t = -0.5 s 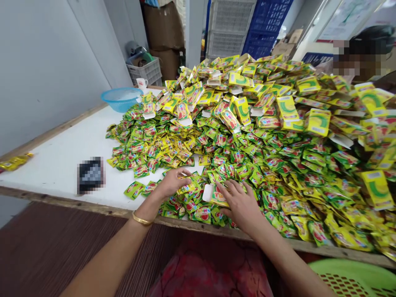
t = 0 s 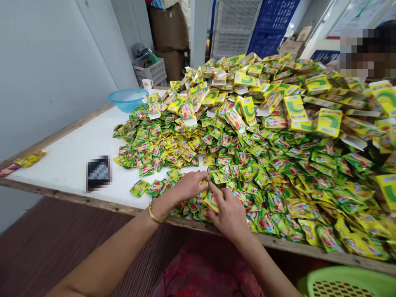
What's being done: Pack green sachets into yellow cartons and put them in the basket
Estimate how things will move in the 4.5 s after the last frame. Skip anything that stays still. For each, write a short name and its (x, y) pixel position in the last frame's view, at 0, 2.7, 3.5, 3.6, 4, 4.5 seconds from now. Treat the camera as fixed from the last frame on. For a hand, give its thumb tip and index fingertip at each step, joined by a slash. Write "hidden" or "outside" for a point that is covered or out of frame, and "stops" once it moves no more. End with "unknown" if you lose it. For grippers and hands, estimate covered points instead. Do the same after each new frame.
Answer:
yellow carton: (212, 201) hidden hidden hidden outside outside
yellow carton: (235, 120) (235, 120) (244, 147) (245, 184) (244, 197) (235, 188)
bunch of green sachets: hidden hidden (193, 164) (204, 172) (222, 184) (224, 171)
left hand: (207, 183)/(209, 182) (190, 154)/(189, 149) (200, 163)/(195, 160) (211, 173)/(208, 171) (228, 185)/(225, 180) (225, 171)/(223, 172)

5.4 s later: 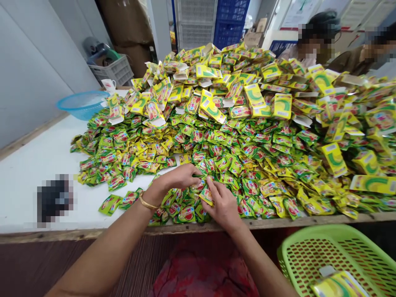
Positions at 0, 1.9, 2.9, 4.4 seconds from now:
yellow carton: (212, 108) (212, 108) hidden (211, 195)
bunch of green sachets: hidden (187, 156) (174, 183) (200, 177)
right hand: (205, 198)/(207, 177) (269, 192)/(270, 179) unknown

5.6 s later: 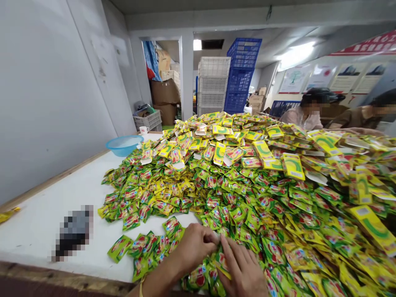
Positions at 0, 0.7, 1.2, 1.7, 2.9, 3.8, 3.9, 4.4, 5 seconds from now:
yellow carton: (196, 144) (196, 144) (196, 144) (196, 144) (196, 144) (193, 215) (194, 225) (222, 246) (208, 262)
yellow carton: hidden hidden hidden hidden hidden (161, 213) (161, 213) (169, 218) (189, 246)
left hand: (211, 247)/(212, 251) (204, 187)/(205, 169) (193, 184)/(198, 178) (190, 201)/(195, 191) (211, 172)/(208, 167) (192, 211)/(187, 198) (194, 221)/(193, 211) (158, 227)/(168, 205) (167, 225)/(168, 207)

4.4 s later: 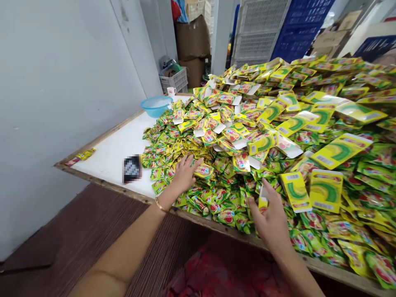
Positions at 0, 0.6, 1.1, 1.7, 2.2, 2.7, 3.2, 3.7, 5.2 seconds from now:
yellow carton: (264, 198) (245, 207) (248, 206) (250, 205) (238, 203) (245, 208) (248, 212) (249, 210) (253, 212)
yellow carton: (203, 171) (224, 194) (224, 194) (224, 194) (224, 194) hidden hidden hidden hidden
bunch of green and yellow sachets: hidden hidden (212, 186) (192, 173) (211, 188) (223, 188) (230, 188) (227, 196) (232, 196)
left hand: (193, 177)/(201, 161) (199, 176)/(200, 163) (204, 187)/(214, 182) (194, 176)/(196, 177) (210, 190)/(209, 184) (230, 188)/(231, 185) (231, 190)/(237, 187) (228, 195)/(232, 203) (230, 200)/(234, 199)
right hand: (248, 198)/(258, 181) (243, 213)/(249, 193) (244, 214)/(249, 195) (240, 210)/(246, 192) (229, 208)/(233, 190) (230, 208)/(240, 189) (228, 211)/(237, 191) (229, 212)/(235, 192) (229, 214)/(242, 194)

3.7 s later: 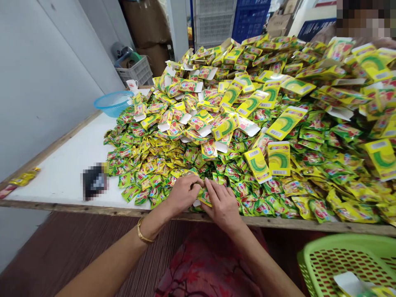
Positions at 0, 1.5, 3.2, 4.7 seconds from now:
right hand: (202, 200)/(205, 179) (202, 201)/(210, 179) (195, 188)/(181, 185) (199, 195)/(200, 173)

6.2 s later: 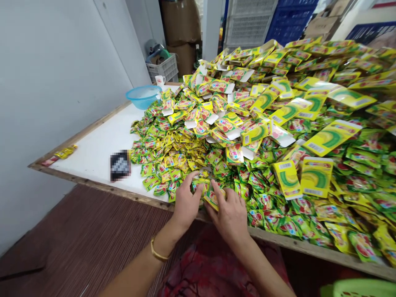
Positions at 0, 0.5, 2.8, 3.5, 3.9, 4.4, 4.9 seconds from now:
yellow sachet: hidden hidden (203, 172) (210, 200) (211, 206) (210, 204) (205, 179)
left hand: (200, 185)/(200, 177) (207, 190)/(209, 181) (203, 174)/(203, 178) (212, 197)/(210, 201) (208, 197)/(209, 201) (210, 195)/(206, 201) (205, 181)/(205, 178)
right hand: (208, 201)/(211, 182) (207, 203)/(210, 185) (292, 248)/(298, 228) (213, 196)/(215, 203) (212, 203)/(218, 215) (217, 204)/(218, 214) (227, 197)/(220, 197)

